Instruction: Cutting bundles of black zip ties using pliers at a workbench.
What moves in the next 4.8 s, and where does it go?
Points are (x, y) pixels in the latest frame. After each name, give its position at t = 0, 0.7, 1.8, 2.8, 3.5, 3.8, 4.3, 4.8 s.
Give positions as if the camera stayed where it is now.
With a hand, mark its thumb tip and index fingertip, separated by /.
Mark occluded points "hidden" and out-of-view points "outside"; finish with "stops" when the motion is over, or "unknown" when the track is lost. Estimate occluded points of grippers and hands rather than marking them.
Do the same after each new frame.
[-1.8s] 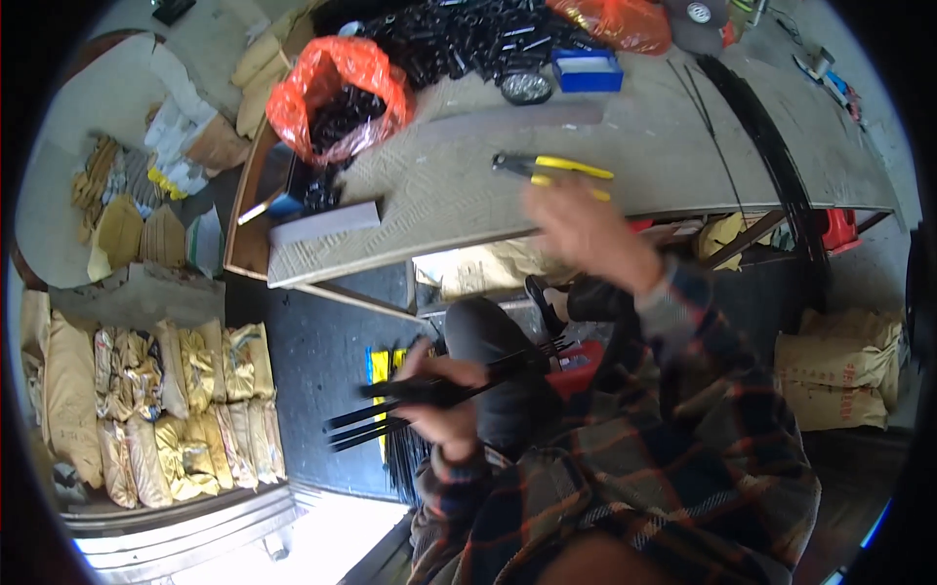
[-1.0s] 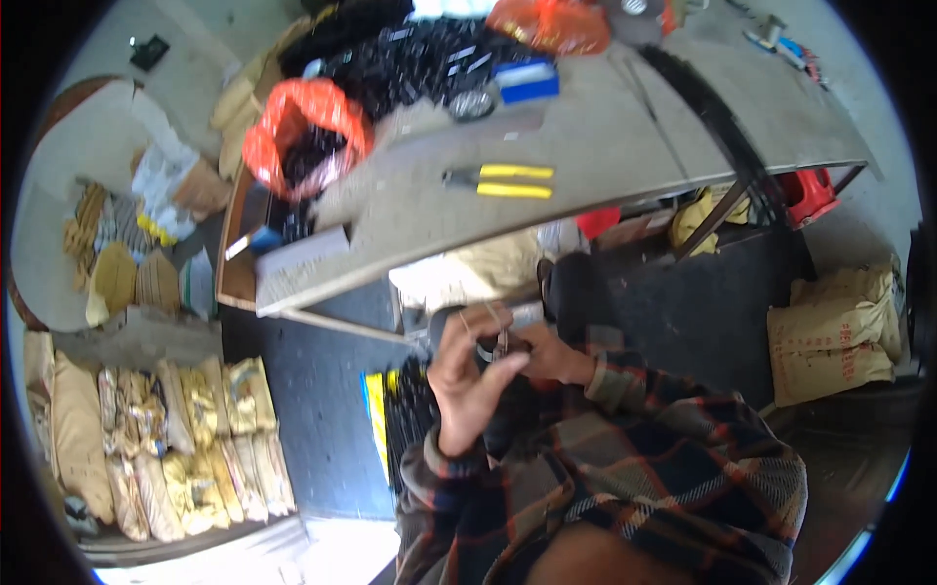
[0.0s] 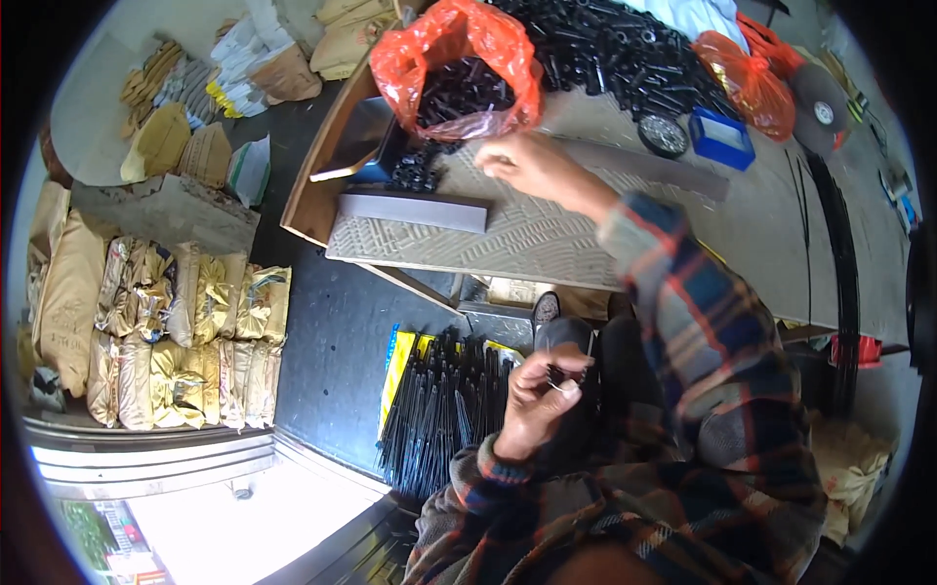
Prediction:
bundle of thin black rods: (561, 379) (572, 364) (654, 366) (647, 372) (570, 448) (574, 457) (573, 416) (578, 401)
black plastic cap: hidden (589, 341) (666, 353) (649, 345) (573, 440) (577, 456) (571, 412) (573, 397)
left hand: (574, 393)/(575, 367) (596, 379)/(576, 349) (669, 377)/(659, 353) (646, 380)/(647, 360) (576, 466)/(578, 433) (573, 477)/(574, 443) (566, 427)/(564, 404) (577, 408)/(563, 369)
right hand: (485, 181)/(482, 173) (601, 353)/(585, 327) (674, 382)/(677, 352) (666, 342)/(654, 325) (577, 469)/(594, 428) (590, 474)/(595, 440) (576, 427)/(593, 400) (579, 408)/(598, 387)

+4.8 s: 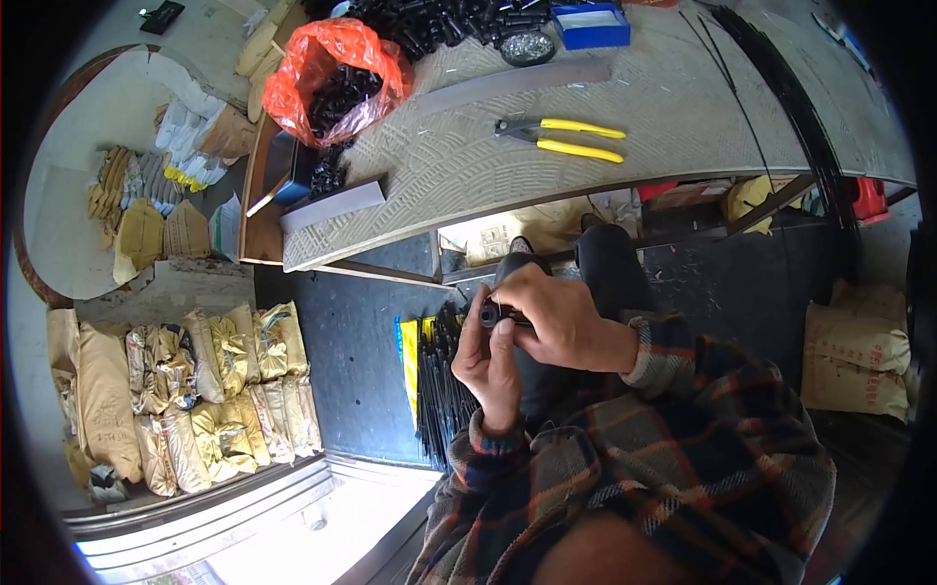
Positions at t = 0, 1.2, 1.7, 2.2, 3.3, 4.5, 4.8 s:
yellow-handled pliers: (558, 137) (547, 134) (558, 210) (556, 271) (600, 306) (576, 303) (581, 51)
bundle of thin black rods: (498, 316) (497, 324) (466, 337) (477, 334) (529, 358) (508, 322) (530, 316)
black plastic cap: (490, 313) (489, 322) (461, 334) (471, 331) (524, 358) (503, 321) (529, 313)
left hand: (501, 323)/(477, 290) (500, 349)/(514, 298) (451, 354)/(496, 332) (462, 333)/(496, 320) (574, 384)/(544, 312) (499, 338)/(519, 283) (509, 324)/(536, 277)
right hand: (503, 323)/(502, 294) (565, 171)/(576, 149) (566, 261)/(554, 256) (571, 253)/(523, 246) (644, 299)/(621, 278) (597, 314)/(588, 301) (547, 96)/(546, 92)

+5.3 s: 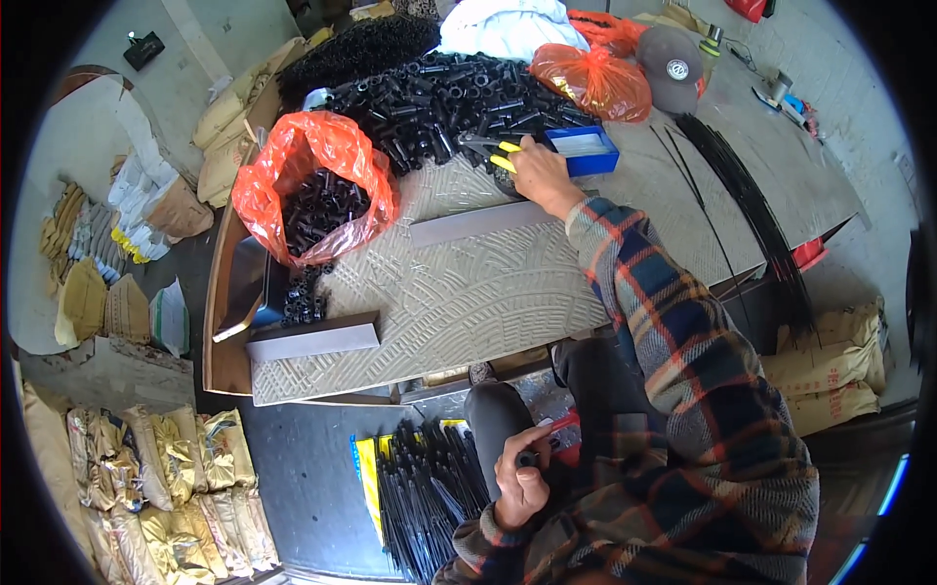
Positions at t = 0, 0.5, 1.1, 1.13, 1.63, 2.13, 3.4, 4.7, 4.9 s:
yellow-handled pliers: (501, 152) (548, 251) (578, 461) (581, 460) (580, 478) (578, 464) (601, 476) (599, 261) (599, 261)
bundle of thin black rods: (527, 461) (494, 451) (552, 492) (554, 495) (551, 501) (504, 505) (526, 504) hidden hidden
black plastic cap: (526, 459) (491, 447) (548, 491) (550, 494) (547, 501) (498, 504) (521, 503) hidden hidden
left hand: (529, 472)/(542, 425) (469, 466)/(507, 422) (543, 517)/(548, 450) (547, 520)/(551, 453) (549, 533)/(547, 467) (480, 532)/(515, 472) (516, 528)/(543, 472) (444, 439)/(408, 422) (496, 428)/(464, 405)
right hand: (518, 176)/(518, 166) (534, 302)/(534, 300) (567, 478)/(573, 463) (567, 480)/(573, 465) (566, 495)/(570, 478) (603, 448)/(591, 443) (637, 471)/(618, 465) (730, 244)/(744, 209) (732, 228)/(749, 207)

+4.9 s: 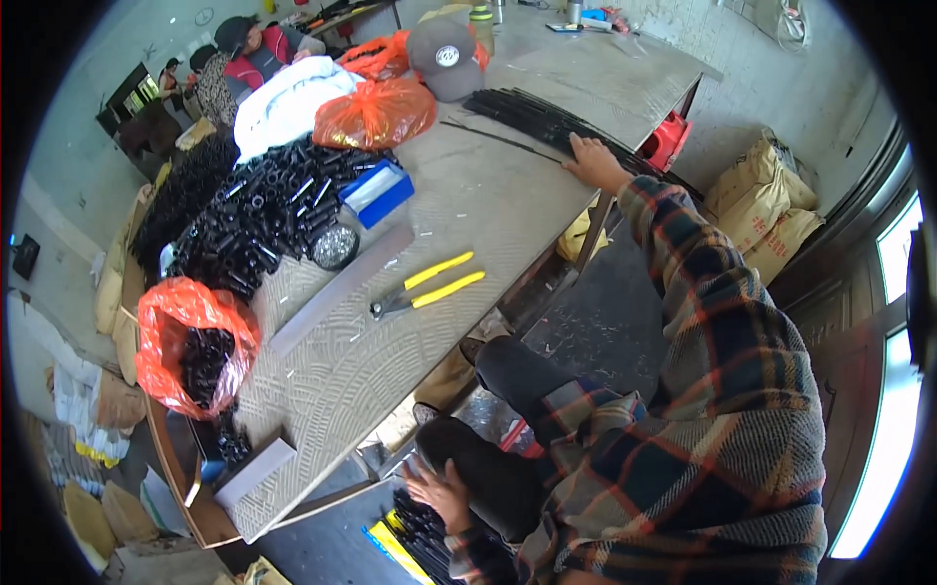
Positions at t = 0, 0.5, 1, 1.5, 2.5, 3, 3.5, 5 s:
bundle of thin black rods: hidden (554, 149) (494, 61) (426, 105) (240, 261) (341, 243) (357, 294) (371, 385)
left hand: (451, 463)/(412, 457) (485, 449)/(474, 443) (479, 450)/(473, 445) (480, 425)/(478, 414) (177, 176)/(218, 164) (322, 189)/(350, 175) (354, 279)/(355, 239) (267, 305)/(274, 262)
right hand: (562, 166)/(571, 136) (555, 143)/(555, 141) (494, 53)/(504, 63) (429, 79)/(430, 70) (597, 194)/(606, 185) (488, 180)/(493, 164) (396, 304)/(381, 311) (430, 423)/(425, 431)

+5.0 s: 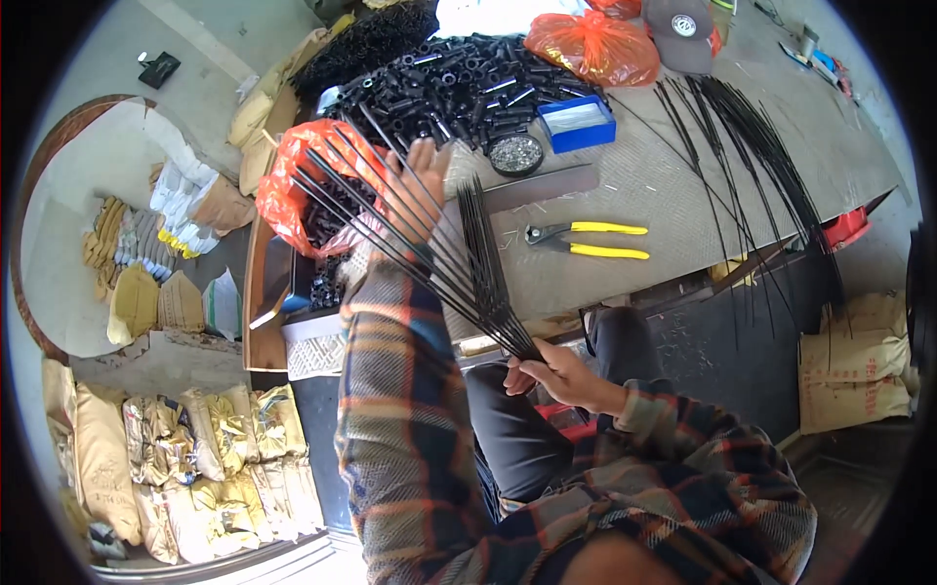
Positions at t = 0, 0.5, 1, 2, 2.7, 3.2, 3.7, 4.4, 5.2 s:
bundle of thin black rods: (490, 300) (488, 287) (497, 271) (491, 271) (489, 277) (492, 275) (487, 276) (496, 283) hidden
left hand: (421, 178)/(445, 142) (522, 339)/(507, 272) (531, 331)/(514, 264) (500, 314)/(501, 263) (499, 315)/(497, 264) (528, 331)/(504, 260) (521, 333)/(501, 264) (534, 355)/(509, 279) unknown
right hand: (524, 363)/(515, 366) (512, 357)/(508, 347) (549, 105)/(546, 106) (505, 176)/(499, 177) (491, 179)/(486, 181) (488, 174)/(488, 173) (476, 175)/(473, 173) (531, 135)/(519, 131) (514, 181)/(506, 184)

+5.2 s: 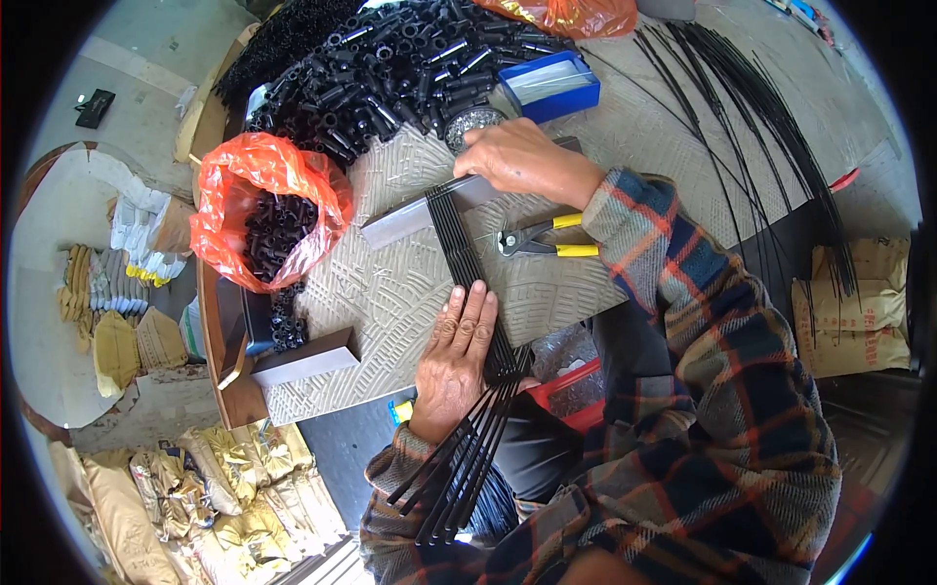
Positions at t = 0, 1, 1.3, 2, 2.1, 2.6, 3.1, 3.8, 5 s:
bundle of thin black rods: hidden (477, 302) (477, 296) (483, 288) (480, 292) (477, 418) (470, 404) (472, 396) (669, 482)
short silver wire: hidden hidden hidden hidden hidden (512, 406) (494, 402) (494, 428) hidden
right hand: (484, 168)/(474, 173) (456, 173)/(440, 167) (467, 159)/(462, 153) (558, 63)/(559, 61) (554, 64)/(551, 59) (569, 387)/(522, 410) (559, 367)/(501, 408) (531, 419)/(527, 419) (813, 515)/(815, 492)

